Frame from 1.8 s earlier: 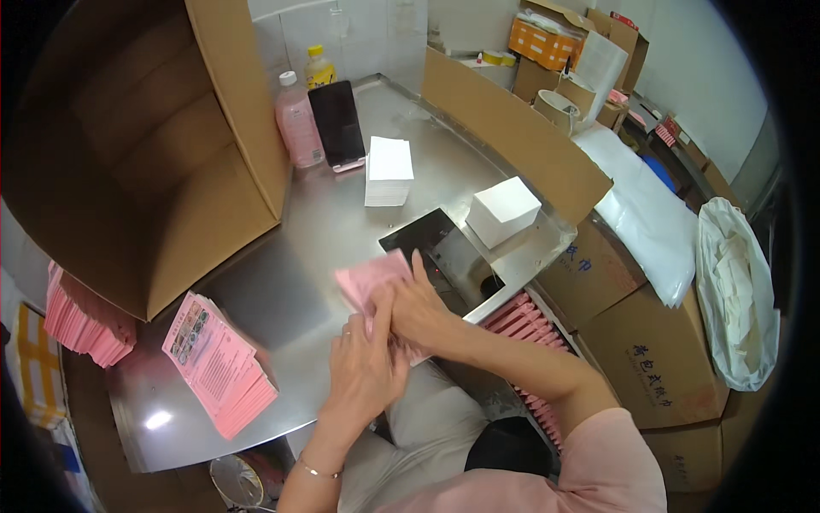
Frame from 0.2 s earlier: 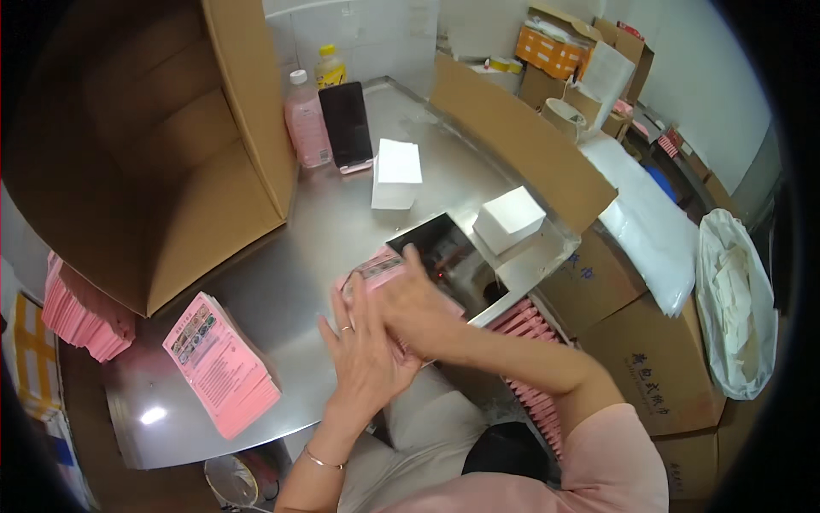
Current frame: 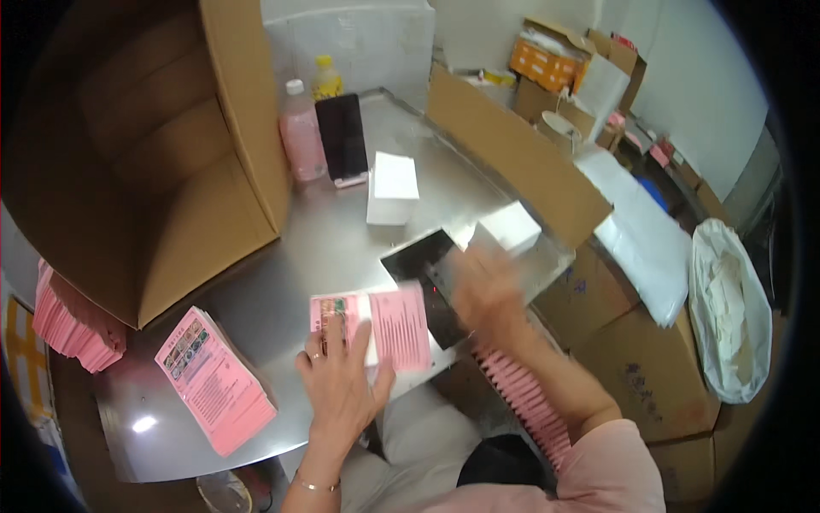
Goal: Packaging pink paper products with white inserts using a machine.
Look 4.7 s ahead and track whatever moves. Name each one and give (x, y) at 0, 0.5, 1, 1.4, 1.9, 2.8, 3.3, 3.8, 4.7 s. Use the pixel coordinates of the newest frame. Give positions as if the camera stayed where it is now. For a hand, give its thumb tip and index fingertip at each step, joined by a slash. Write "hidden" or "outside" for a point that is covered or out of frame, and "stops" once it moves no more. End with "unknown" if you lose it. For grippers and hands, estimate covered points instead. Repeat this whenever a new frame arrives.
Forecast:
pink printed tissue sleeve: (370, 331) (391, 329) (382, 291) (452, 285) (452, 285) hidden hidden hidden hidden
pink printed tissue sleeve: (209, 374) (209, 374) (209, 374) (211, 363) (395, 337) (371, 330) (388, 329) (431, 303) hidden
pink printed tissue sleeve: hidden hidden hidden hidden (220, 372) (220, 372) (220, 372) (220, 372) (377, 335)
white folded tissue insert: hidden hidden hidden hidden (461, 249) (368, 353) hidden hidden hidden
white folded tissue insert: hidden hidden hidden hidden hidden (506, 227) (389, 374) hidden hidden
left hand: (387, 361)/(362, 326) (405, 362)/(378, 336) (394, 362)/(379, 308) (246, 397)/(238, 390) (391, 375)/(386, 348) (396, 360)/(355, 328) (392, 381)/(376, 334) (362, 397)/(368, 377) (363, 370)/(364, 361)
right hand: (454, 289)/(454, 264) (509, 243)/(505, 231) (386, 317)/(381, 303) (467, 269)/(476, 268) (475, 280)/(466, 256) (495, 246)/(499, 240) (402, 392)/(381, 375) (454, 306)/(449, 301) (507, 254)/(500, 228)

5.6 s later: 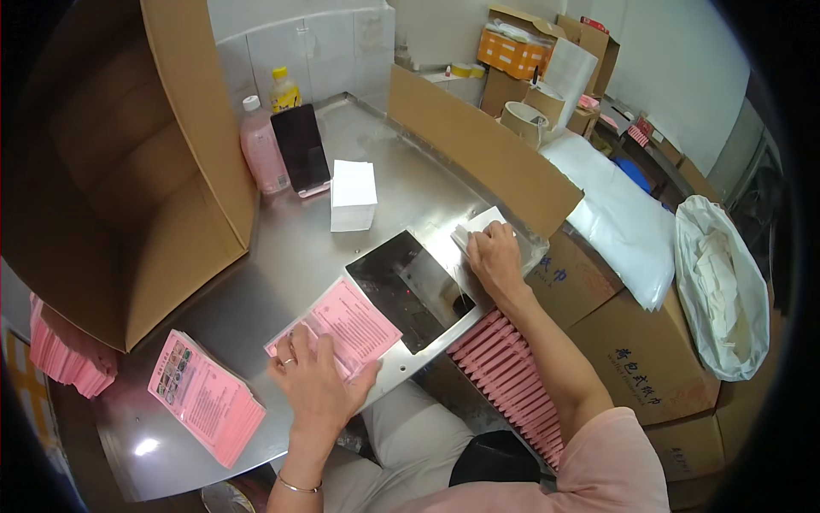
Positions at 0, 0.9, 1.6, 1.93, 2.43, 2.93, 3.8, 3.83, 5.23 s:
pink printed tissue sleeve: (334, 336) (384, 290) (436, 300) (436, 300) hidden hidden hidden hidden hidden
pink printed tissue sleeve: (201, 392) (201, 392) (201, 392) (201, 391) (202, 384) (198, 384) (184, 365) (202, 360) (322, 341)
stack of white tissues: (482, 232) (482, 232) (482, 232) (482, 232) (446, 240) (345, 182) hidden hidden hidden
stack of white tissues: (354, 195) (354, 195) (354, 195) (354, 195) (354, 195) (354, 195) (423, 210) stops
left hand: (361, 361)/(328, 332) (362, 393)/(349, 357) (274, 399)/(265, 379) (192, 405)/(175, 384) (202, 395)/(195, 390) (206, 398)/(201, 398) (211, 392)/(205, 387) (233, 389)/(226, 382) (358, 368)/(307, 325)
right hand: (470, 243)/(475, 241) (387, 293)/(388, 290) (476, 293)/(475, 291) (571, 293)/(574, 284) (455, 255)/(454, 247) (359, 215)/(349, 194) (420, 211)/(428, 210) (422, 210)/(430, 211) (356, 356)/(342, 339)

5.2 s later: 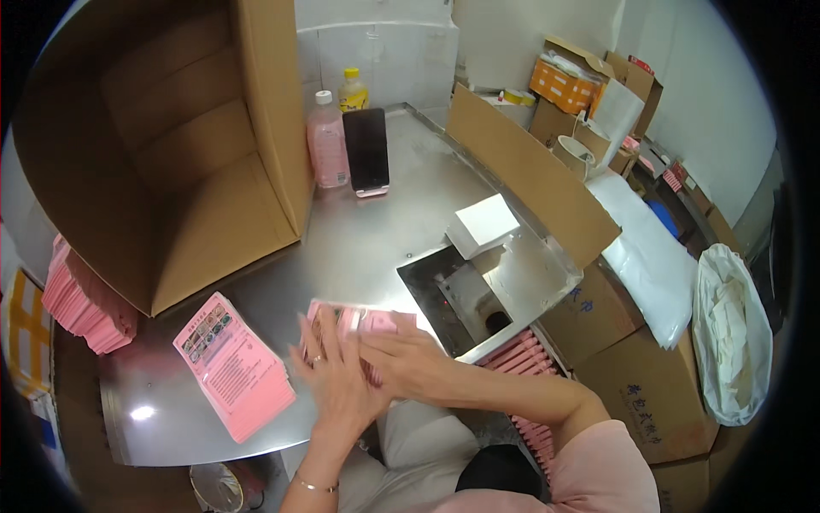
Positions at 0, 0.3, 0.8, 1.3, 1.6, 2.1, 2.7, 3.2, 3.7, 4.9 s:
pink printed tissue sleeve: (361, 336) (369, 335) (389, 342) (390, 315) (436, 302) (480, 309) hidden hidden hidden hidden
pink printed tissue sleeve: (229, 360) (229, 360) (229, 360) (229, 360) (229, 360) (230, 361) (385, 344) (375, 330) (370, 336) (475, 302)
stack of white tissues: (482, 227) (482, 227) (482, 227) (482, 227) (482, 227) (506, 244) stops
left hand: (390, 367)/(349, 319) (391, 364)/(362, 334) (398, 365)/(379, 343) (396, 370)/(389, 316) (365, 399)/(373, 380) (233, 381)/(231, 372) (394, 373)/(389, 358) (399, 370)/(371, 325) (395, 365)/(368, 339) (223, 384)/(220, 366)
right hand: (391, 355)/(381, 336) (469, 235)/(476, 221) (477, 231)/(476, 221) (391, 340)/(385, 319) (442, 312)/(447, 309) (496, 253)/(509, 227) (511, 250)/(509, 227) (393, 359)/(385, 339) (499, 247)/(498, 242) (494, 246)/(501, 241)

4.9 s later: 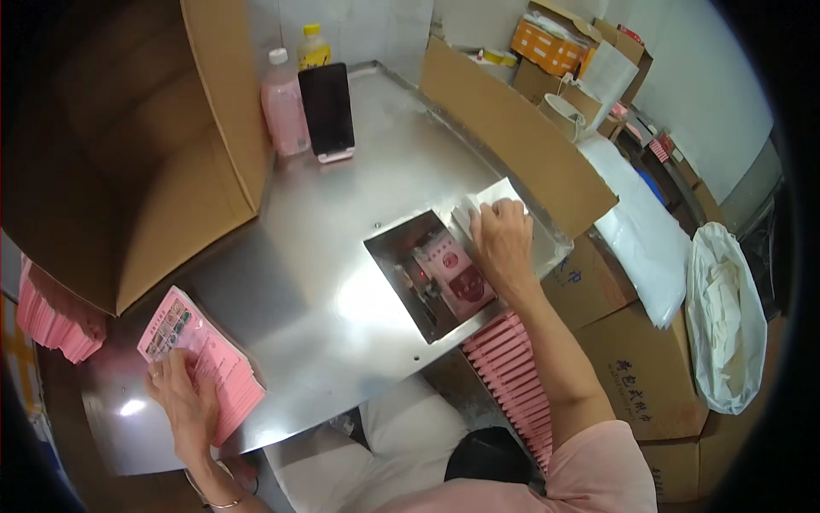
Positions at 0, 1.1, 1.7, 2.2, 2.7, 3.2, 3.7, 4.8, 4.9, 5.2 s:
pink printed tissue sleeve: (196, 359) (349, 307) (342, 315) (350, 316) (349, 314) (352, 311) (379, 325) (455, 277) (455, 277) hidden
pink printed tissue sleeve: hidden (194, 362) (194, 362) (194, 362) (194, 362) (194, 362) (194, 362) (182, 355) (183, 351) (340, 325)
white folded tissue insert: (491, 200) (346, 309) (349, 343) hidden hidden hidden hidden hidden hidden hidden
white folded tissue insert: hidden hidden (484, 200) (488, 200) (482, 191) (522, 254) (498, 239) hidden hidden hidden
left hand: (191, 382)/(186, 363) (364, 348)/(337, 314) (377, 350)/(340, 321) (382, 354)/(340, 321) (369, 345)/(337, 319) (363, 342)/(337, 315) (372, 360)/(362, 329) (193, 381)/(187, 364) (205, 378)/(200, 362) (344, 350)/(338, 344)
right hand: (474, 211)/(481, 205) (470, 225)/(482, 213) (474, 223)/(482, 216) (480, 221)/(484, 197) (481, 215)/(477, 179) (515, 249)/(521, 239) (484, 259)/(479, 234) (469, 213)/(475, 210) (468, 213)/(474, 209) (473, 213)/(476, 203)

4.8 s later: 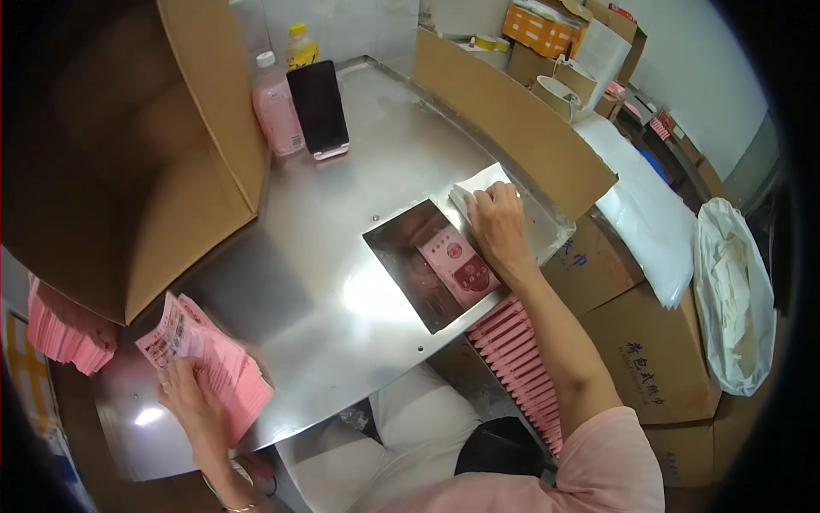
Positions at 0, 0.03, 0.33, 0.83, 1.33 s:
pink printed tissue sleeve: (193, 357) (194, 352) (348, 319) (359, 312) (354, 309)
white folded tissue insert: (483, 186) (482, 185) (483, 185) (359, 336) (351, 323)
left hand: (205, 382)/(199, 365) (217, 378)/(211, 362) (353, 344)/(346, 337) (367, 367)/(338, 313) (370, 343)/(342, 316)
right hand: (470, 203)/(476, 200) (469, 203)/(475, 199) (474, 203)/(477, 193) (376, 364)/(355, 344) (473, 210)/(480, 199)

